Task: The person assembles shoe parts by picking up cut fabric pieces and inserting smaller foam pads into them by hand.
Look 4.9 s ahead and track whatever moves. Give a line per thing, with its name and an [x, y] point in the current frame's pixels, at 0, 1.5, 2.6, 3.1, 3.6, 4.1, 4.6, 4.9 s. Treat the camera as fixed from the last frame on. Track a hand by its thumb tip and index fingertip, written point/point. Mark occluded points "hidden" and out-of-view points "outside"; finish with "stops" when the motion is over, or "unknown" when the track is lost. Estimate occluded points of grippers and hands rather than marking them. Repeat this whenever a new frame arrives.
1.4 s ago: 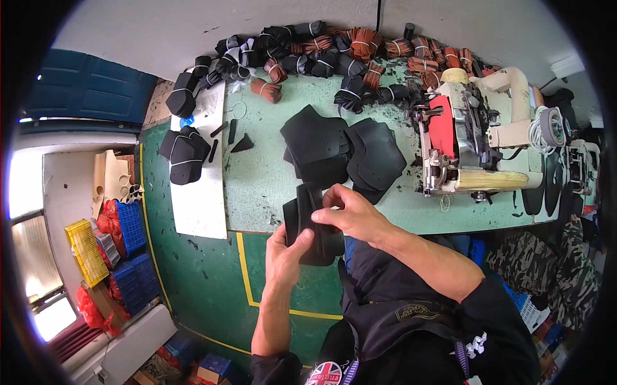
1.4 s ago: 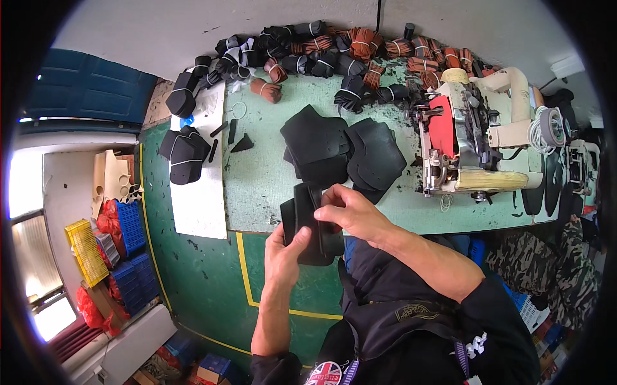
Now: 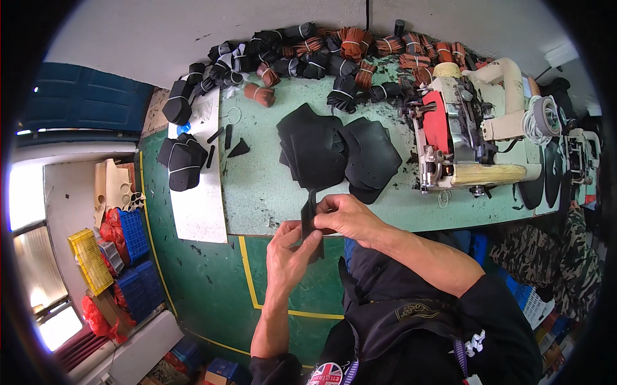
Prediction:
stack of black cut shoe pieces: [310, 223] [358, 157] [372, 195] [385, 185] [379, 183] [377, 183] [461, 214] [463, 202]
small pile of dark cut shoe pieces: [371, 157] [371, 157] [373, 206] [382, 203] [378, 197] [372, 206] [386, 204] [396, 202]
left hand: [319, 234]/[314, 224] [357, 199]/[336, 189] [367, 216]/[371, 185] [375, 194]/[359, 177] [379, 194]/[364, 178] [375, 193]/[358, 175] [485, 198]/[442, 122] [469, 181]/[460, 149]
right hand: [312, 222]/[317, 220] [368, 179]/[383, 160] [377, 181]/[379, 176] [400, 207]/[413, 183] [382, 203]/[381, 194] [384, 201]/[381, 192] [475, 217]/[455, 190] [473, 203]/[467, 190]

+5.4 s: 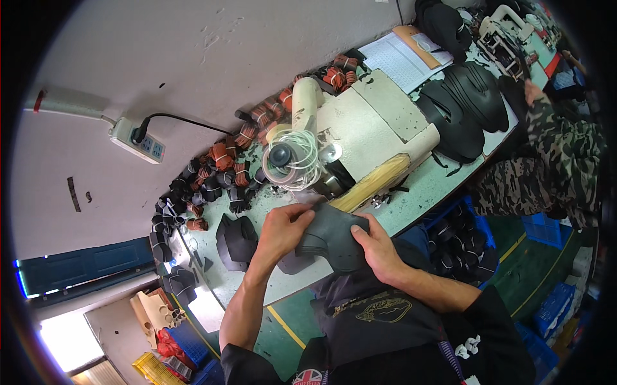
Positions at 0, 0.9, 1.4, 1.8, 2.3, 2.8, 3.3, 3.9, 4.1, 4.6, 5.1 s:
stack of black cut shoe pieces: [333, 238] [334, 230] [340, 223] [342, 221] [341, 220] [345, 219] [348, 215] [357, 211] [356, 210] [364, 208] [344, 304]
left hand: [313, 212]/[308, 208] [314, 206]/[306, 205] [315, 204]/[311, 199] [316, 205]/[314, 200] [313, 204]/[309, 200] [316, 203]/[309, 196] [315, 205]/[312, 200] [320, 201]/[313, 196] [313, 211]/[311, 200] [317, 214]/[314, 207] [336, 301]/[338, 280]
right hand: [352, 228]/[347, 219] [350, 229]/[350, 215] [355, 228]/[356, 214] [358, 225]/[360, 210] [357, 223]/[359, 207] [361, 224]/[362, 208] [367, 220]/[367, 204] [372, 220]/[370, 203] [372, 221]/[371, 203] [376, 225]/[375, 202] [354, 278]/[344, 254]

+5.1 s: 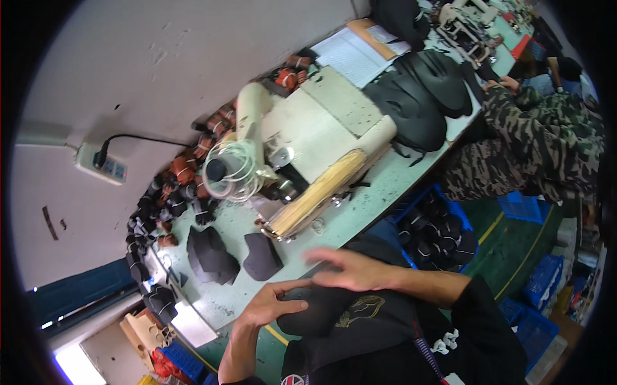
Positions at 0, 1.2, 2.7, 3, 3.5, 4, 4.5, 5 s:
stack of black cut shoe pieces: [313, 306] [294, 233] [310, 219] [310, 216] [309, 217] [311, 215] [314, 214] [319, 211]
left hand: [305, 304]/[306, 283] [273, 211]/[270, 213] [280, 209]/[276, 205] [274, 210]/[268, 208] [274, 213]/[274, 209] [277, 208]/[272, 207] [276, 214]/[274, 209] [277, 218]/[275, 211]
right hand: [318, 280]/[307, 257] [318, 209]/[312, 209] [340, 214]/[342, 202] [337, 216]/[339, 202] [340, 216]/[343, 202] [342, 214]/[343, 199] stops

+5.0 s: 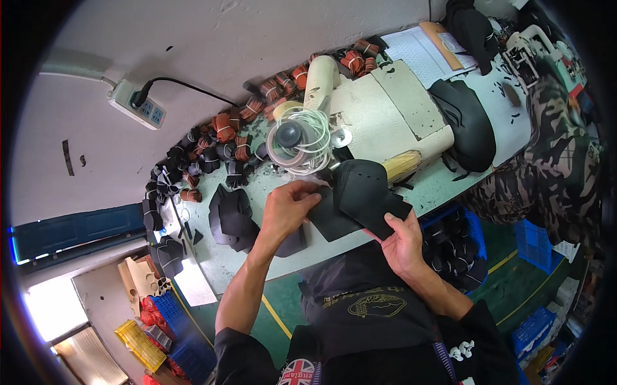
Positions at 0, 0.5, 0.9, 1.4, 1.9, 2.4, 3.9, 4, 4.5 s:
stack of black cut shoe pieces: [362, 201] [354, 210] [330, 250] [323, 250] [309, 230] [306, 232] [310, 242] [328, 288] [311, 243]
left hand: [316, 198]/[315, 191] [326, 238]/[310, 209] [332, 262]/[319, 232] [313, 244]/[311, 222] [312, 200]/[307, 197] [317, 198]/[317, 190] [318, 206]/[313, 206] [330, 256]/[328, 253] [312, 210]/[307, 204]
right hand: [387, 215]/[390, 196] [371, 230]/[375, 205] [331, 264]/[338, 233] [330, 249]/[329, 225] [361, 189]/[361, 188] [368, 186]/[354, 159] [375, 181]/[361, 175] [387, 193]/[375, 189] [400, 216]/[382, 217]

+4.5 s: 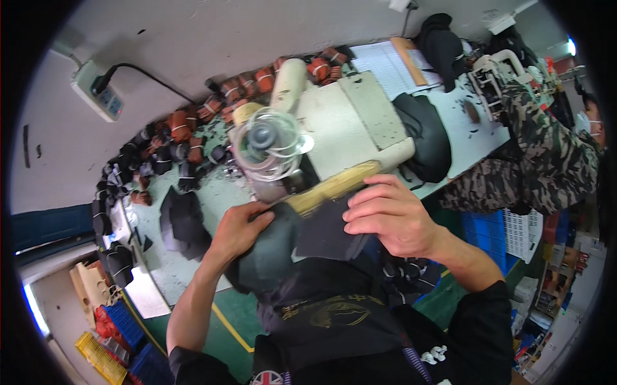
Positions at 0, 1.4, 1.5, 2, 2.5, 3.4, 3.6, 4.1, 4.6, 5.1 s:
stack of black cut shoe pieces: [270, 250] [275, 231] [272, 234] [275, 229] [276, 227] [315, 207] [323, 226] [289, 272] [296, 305] [296, 283]
left hand: [271, 216]/[265, 210] [282, 204]/[278, 195] [278, 207]/[277, 197] [283, 203]/[277, 199] [277, 202]/[272, 196] [281, 189]/[276, 189] [280, 249]/[282, 247] [314, 262]/[298, 224] [291, 304]/[289, 292] [292, 281]/[298, 253]
right hand: [367, 224]/[351, 225] [336, 191]/[320, 181] [337, 192]/[323, 180] [337, 191]/[317, 183] [337, 192]/[320, 181] [342, 190]/[322, 182] [346, 225]/[315, 197] [332, 273]/[329, 269] [313, 295]/[300, 271] [309, 270]/[308, 246]

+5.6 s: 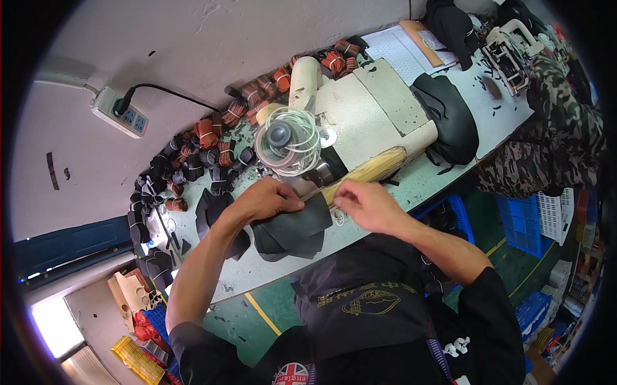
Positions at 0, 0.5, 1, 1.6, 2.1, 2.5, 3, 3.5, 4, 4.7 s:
stack of black cut shoe pieces: [292, 229] [301, 213] [283, 220] [346, 306] [290, 228] [293, 216] [287, 225] [292, 227] [298, 222] [300, 214]
single black shoe piece: hidden [334, 179] [351, 113] [351, 113] [351, 113] hidden hidden hidden hidden hidden
single black shoe piece: hidden hidden hidden hidden hidden [325, 180] [357, 110] [357, 110] hidden hidden
single black shoe piece: hidden hidden hidden hidden hidden hidden hidden [365, 135] [361, 108] hidden
single black shoe piece: hidden hidden hidden hidden hidden hidden hidden hidden [345, 173] [363, 112]
left hand: [301, 208]/[298, 205] [313, 185]/[312, 162] [290, 199]/[290, 192] [345, 288]/[348, 277] [297, 208]/[299, 202] [309, 192]/[308, 173] [294, 201]/[291, 203] [301, 204]/[298, 201] [313, 197]/[312, 172] [312, 185]/[308, 160]
right hand: [337, 199]/[341, 199] [345, 172]/[340, 147] [353, 187]/[350, 171] [367, 154]/[362, 141] [349, 178]/[346, 170] [342, 182]/[340, 155] [362, 168]/[362, 156] [376, 149]/[375, 131] [359, 159]/[352, 137] [341, 174]/[337, 148]

